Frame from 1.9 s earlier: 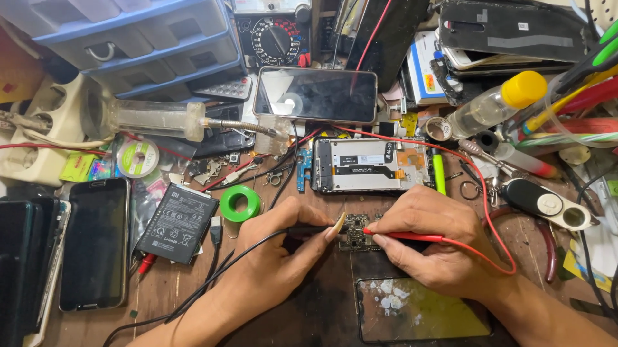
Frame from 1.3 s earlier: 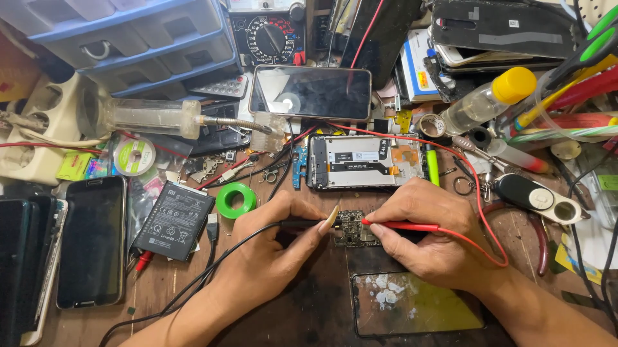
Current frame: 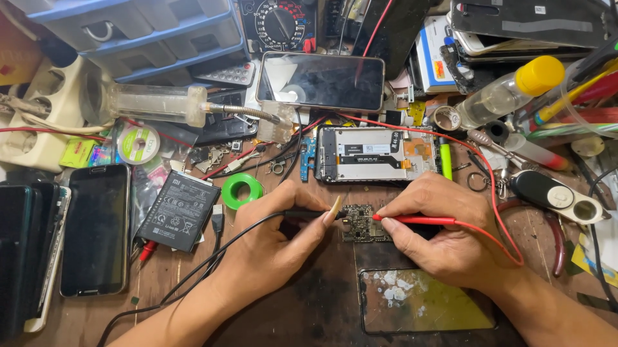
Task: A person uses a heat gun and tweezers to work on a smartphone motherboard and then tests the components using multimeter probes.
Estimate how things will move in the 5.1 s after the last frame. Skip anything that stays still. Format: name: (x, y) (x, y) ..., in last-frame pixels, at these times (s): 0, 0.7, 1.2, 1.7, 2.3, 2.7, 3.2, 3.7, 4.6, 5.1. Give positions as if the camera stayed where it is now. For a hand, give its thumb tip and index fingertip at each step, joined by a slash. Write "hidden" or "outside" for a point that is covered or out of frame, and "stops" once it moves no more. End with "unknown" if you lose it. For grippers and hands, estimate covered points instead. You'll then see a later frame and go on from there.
black multimeter probe: (307, 214) (311, 217) (311, 218) (311, 217) (311, 217) (311, 217) (309, 219) (321, 261) (336, 251) (336, 251)
left hand: (330, 215)/(322, 216) (336, 219)/(330, 219) (338, 218)/(331, 217) (337, 219)/(331, 220) (337, 219)/(330, 220) (338, 218)/(329, 221) (335, 219)/(327, 220) (339, 255)/(336, 256) (338, 256)/(342, 249) (337, 256)/(338, 248)
right hand: (384, 218)/(381, 216) (379, 223)/(373, 221) (378, 223)/(374, 221) (378, 223)/(374, 221) (379, 223)/(375, 220) (379, 223)/(373, 221) (383, 222)/(377, 217) (397, 219)/(390, 218) (389, 223)/(381, 220) (387, 222)/(382, 222)

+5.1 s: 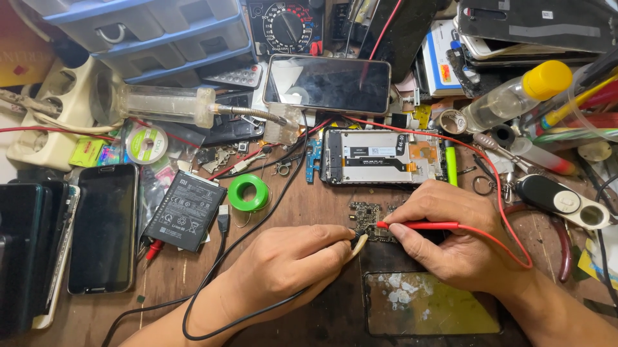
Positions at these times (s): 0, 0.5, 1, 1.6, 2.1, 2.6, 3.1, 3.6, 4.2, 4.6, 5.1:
left hand: (342, 257)/(343, 250) (341, 256)/(342, 253) (342, 255)/(341, 254) (341, 253)/(342, 253) (342, 255)/(343, 254) (340, 254)/(340, 249) (347, 249)/(350, 245) (347, 246)/(351, 244) (349, 246)/(351, 244) (347, 246)/(349, 244) (343, 245)/(342, 243)
right hand: (392, 224)/(387, 224) (393, 226)/(387, 225) (394, 225)/(387, 224) (394, 224)/(386, 225) (395, 225)/(387, 225) (402, 217)/(396, 219) (398, 218)/(395, 222) (398, 218)/(394, 222) (398, 217)/(392, 221) (395, 217)/(389, 217) (401, 217)/(397, 217)

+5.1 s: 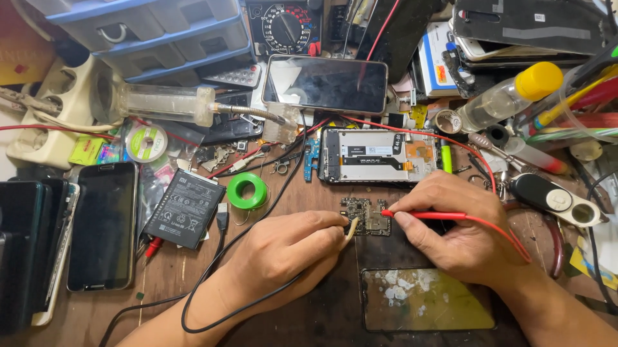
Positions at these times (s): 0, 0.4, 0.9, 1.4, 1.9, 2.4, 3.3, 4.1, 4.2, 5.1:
red multimeter probe: (425, 215) (445, 242) (436, 240) stops
black multimeter probe: (335, 239) (330, 236) (322, 241) (322, 237) (322, 238) (322, 238) stops
right hand: (397, 214)/(394, 214) (419, 240)/(409, 231) (412, 240)/(402, 232) stops

